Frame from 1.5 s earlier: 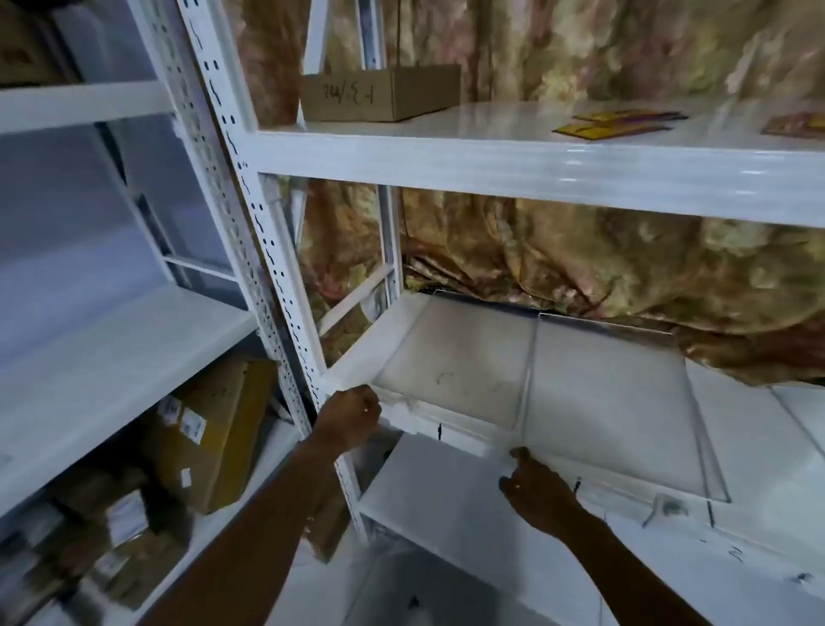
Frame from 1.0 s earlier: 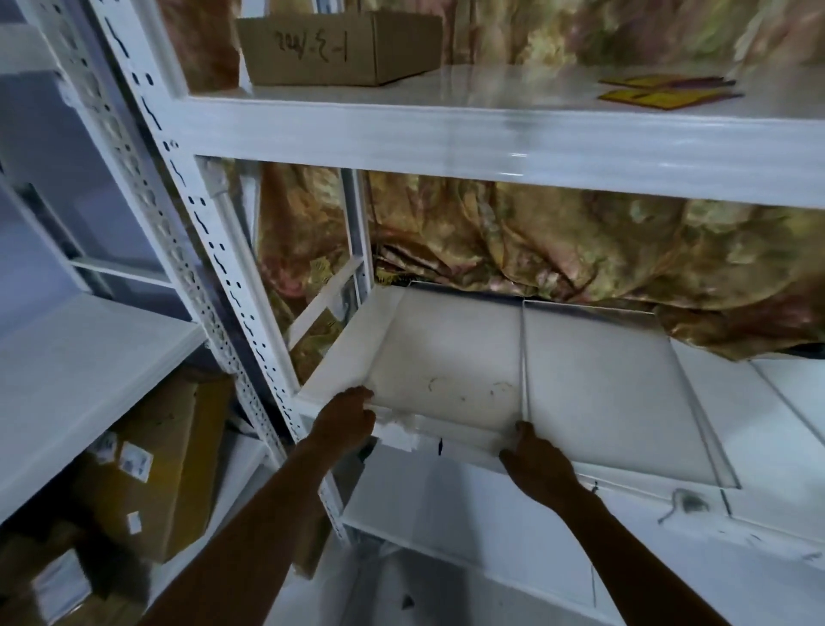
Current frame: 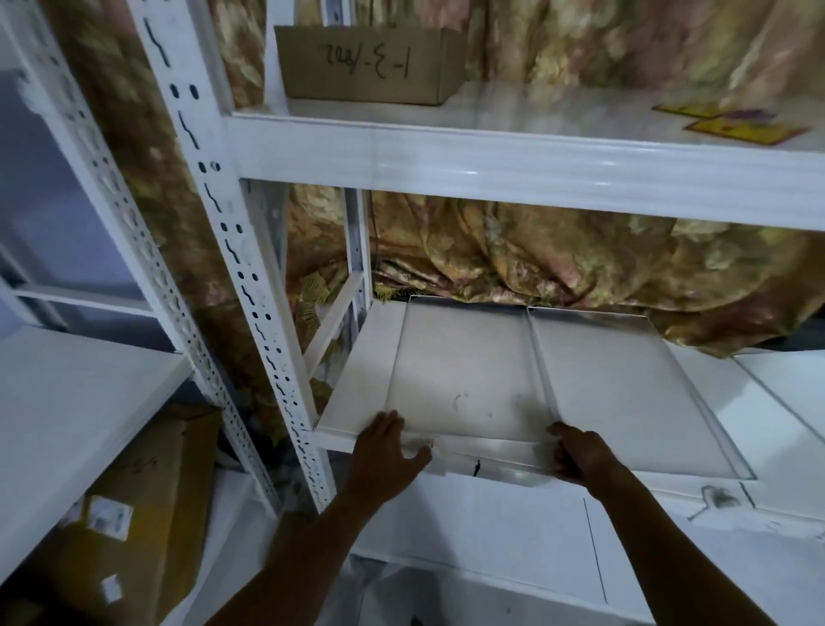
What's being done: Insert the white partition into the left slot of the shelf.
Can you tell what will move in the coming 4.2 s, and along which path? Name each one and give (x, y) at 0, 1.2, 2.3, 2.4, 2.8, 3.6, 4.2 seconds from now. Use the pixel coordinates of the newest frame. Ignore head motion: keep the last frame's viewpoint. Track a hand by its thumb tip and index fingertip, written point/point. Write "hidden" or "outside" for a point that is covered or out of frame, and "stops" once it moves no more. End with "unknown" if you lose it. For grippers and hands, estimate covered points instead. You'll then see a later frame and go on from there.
translucent white partition panel: (469, 367) (451, 294) (447, 292) (449, 294) (452, 305) stops
left hand: (433, 445)/(404, 422) (433, 377)/(426, 367) (447, 363)/(447, 348) (448, 365)/(449, 347) (448, 366)/(449, 358) (451, 378)/(455, 385) (456, 380)/(459, 390)
right hand: (548, 433)/(558, 449) (450, 313)/(462, 311) (445, 336)/(444, 344) (446, 337)/(446, 345) (441, 334)/(438, 344) (443, 344)/(436, 319) (446, 344)/(446, 320)

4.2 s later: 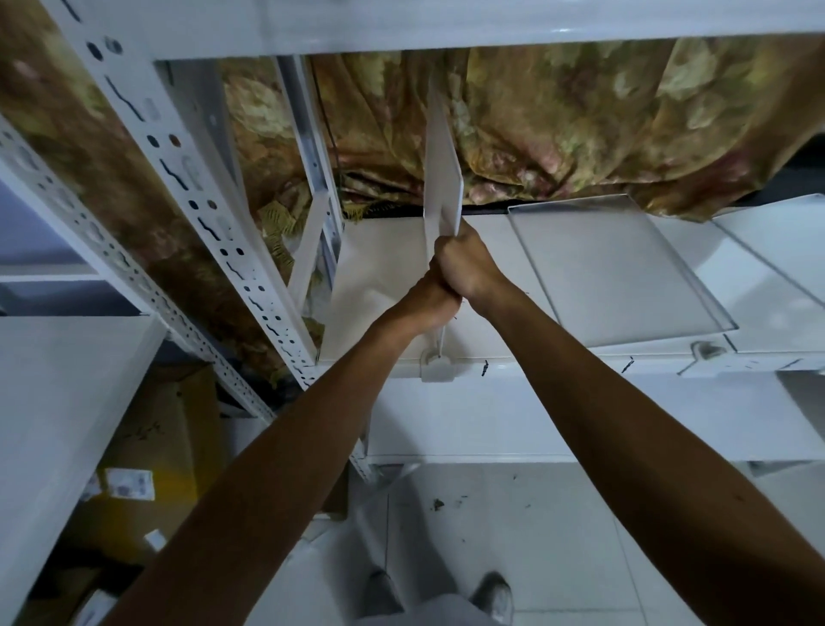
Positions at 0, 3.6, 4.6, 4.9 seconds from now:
translucent white partition panel: (442, 207) (443, 207) (438, 224) (438, 224)
left hand: (455, 287)/(459, 297) (448, 308)/(453, 318) (464, 358)/(456, 381) (499, 340)/(494, 353)
right hand: (443, 249)/(436, 224) (441, 274)/(442, 242) (443, 313)/(450, 336) (499, 318)/(501, 341)

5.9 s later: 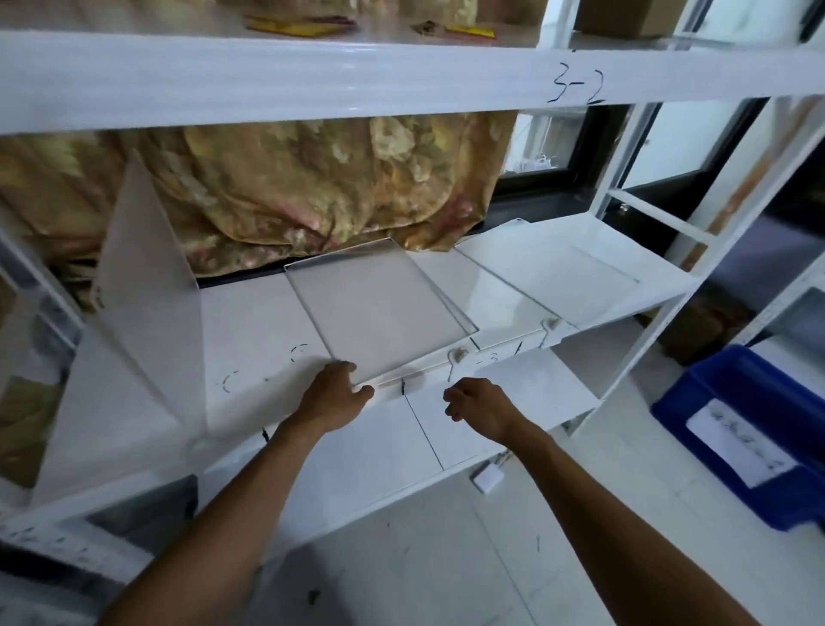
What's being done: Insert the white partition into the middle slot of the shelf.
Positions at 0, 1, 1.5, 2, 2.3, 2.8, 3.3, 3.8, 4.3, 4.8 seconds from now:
translucent white partition panel: (374, 307) (377, 310) (379, 312) (383, 312) (383, 310) (383, 313) (383, 307) (382, 270) (387, 240) (420, 222)
left hand: (371, 389)/(354, 369) (401, 426)/(357, 395) (398, 391)/(365, 355) (417, 400)/(372, 359) (427, 413)/(373, 367) (428, 415)/(380, 363) (418, 391)/(377, 361) (422, 337)/(373, 331) (446, 322)/(412, 293) (475, 300)/(459, 271)
right hand: (451, 396)/(449, 409) (462, 333)/(463, 325) (474, 341)/(472, 335) (481, 344)/(471, 330) (481, 340)/(471, 326) (475, 319)/(474, 329) (469, 310)/(472, 318) (467, 262)/(461, 262) (452, 253)/(434, 237) (469, 264)/(457, 268)

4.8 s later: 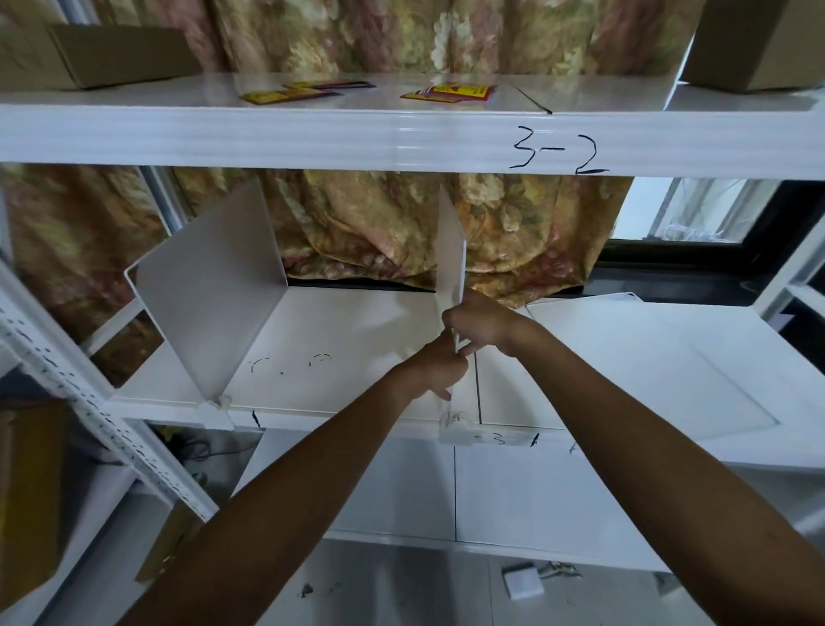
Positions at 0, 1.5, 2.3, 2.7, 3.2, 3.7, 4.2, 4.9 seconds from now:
translucent white partition panel: (450, 271) (454, 280) (467, 280) stops
left hand: (457, 365)/(462, 330) (459, 367)/(461, 347) (477, 367)/(475, 350) (477, 366)/(475, 349) (467, 368)/(467, 353) stops
right hand: (450, 324)/(446, 325) (451, 326)/(447, 315) (472, 322)/(464, 312) (474, 323)/(465, 313) (465, 323)/(458, 310) (471, 319)/(463, 309) stops

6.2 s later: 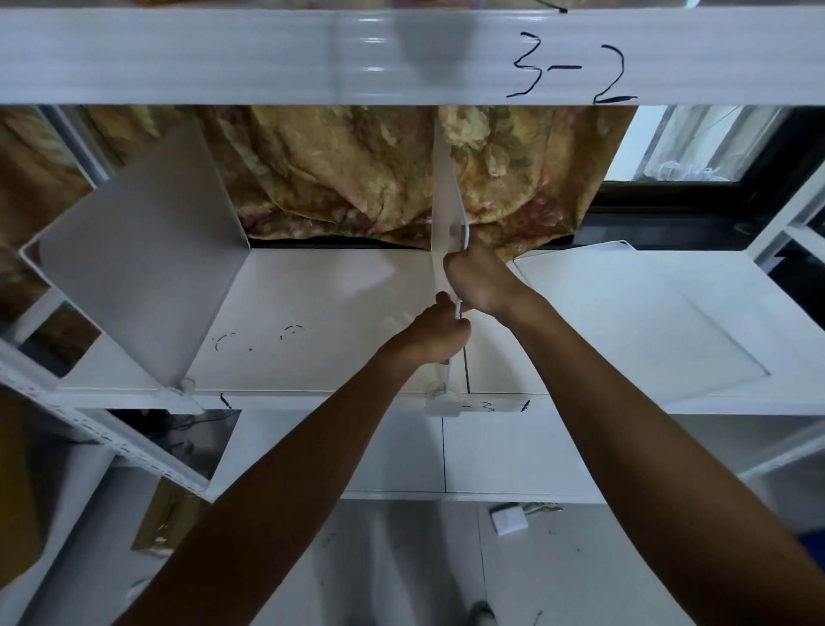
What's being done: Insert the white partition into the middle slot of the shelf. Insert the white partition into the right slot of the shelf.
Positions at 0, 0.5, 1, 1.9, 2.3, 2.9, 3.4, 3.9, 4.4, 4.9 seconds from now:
translucent white partition panel: (447, 235) (453, 231) (449, 240) (449, 235) (448, 230) (453, 260) stops
left hand: (459, 321)/(454, 298) (465, 320)/(455, 298) (455, 337)/(450, 330) (464, 340)/(450, 335) (463, 334)/(451, 314) (457, 353)/(454, 370) (493, 414)/(496, 405) (595, 443)/(584, 454) (653, 403)/(649, 389) (660, 417)/(640, 371)
right hand: (456, 267)/(447, 258) (461, 268)/(450, 262) (448, 286)/(452, 245) (453, 294)/(450, 268) (448, 291)/(446, 257) (435, 350)/(455, 295) (479, 407)/(488, 353) (664, 427)/(642, 399) (724, 405)/(692, 393) (703, 409)/(690, 388)

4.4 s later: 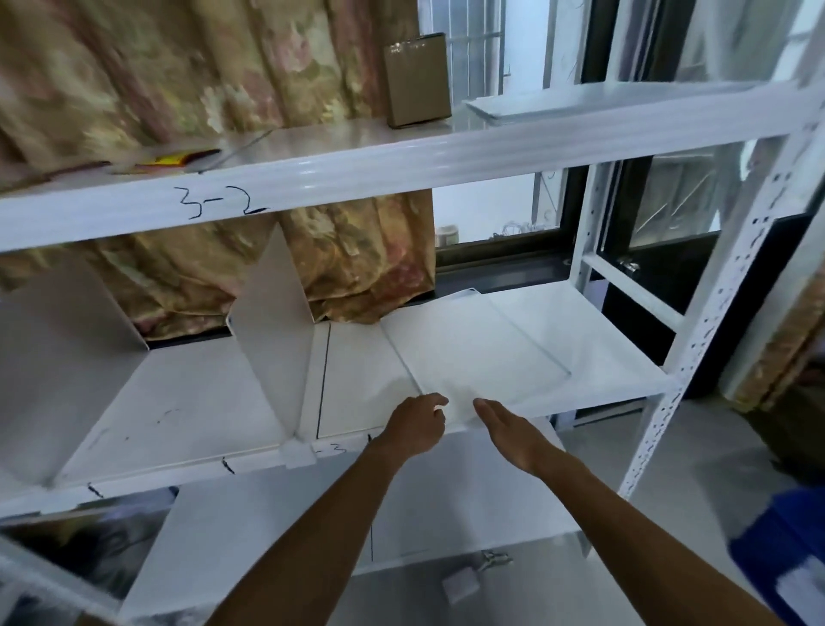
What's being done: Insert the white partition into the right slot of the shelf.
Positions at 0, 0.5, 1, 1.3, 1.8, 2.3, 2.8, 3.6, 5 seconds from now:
translucent white partition panel: (470, 348) (470, 348) (478, 356) (478, 355) (475, 339) (452, 322) (430, 309) (406, 285) (404, 288)
left hand: (439, 412)/(446, 402) (475, 427)/(459, 391) (464, 423)/(462, 388) (464, 422)/(470, 388) (458, 397)/(457, 360) (429, 381)/(424, 347) (417, 379)/(408, 350) (415, 351)/(412, 318) (416, 359)/(407, 322)
right hand: (478, 401)/(478, 399) (495, 412)/(499, 397) (526, 394)/(515, 405) (530, 383)/(520, 408) (502, 359)/(495, 402) (453, 350)/(468, 402) (457, 293)/(444, 315) (400, 289)/(391, 292) (402, 308)/(392, 302)

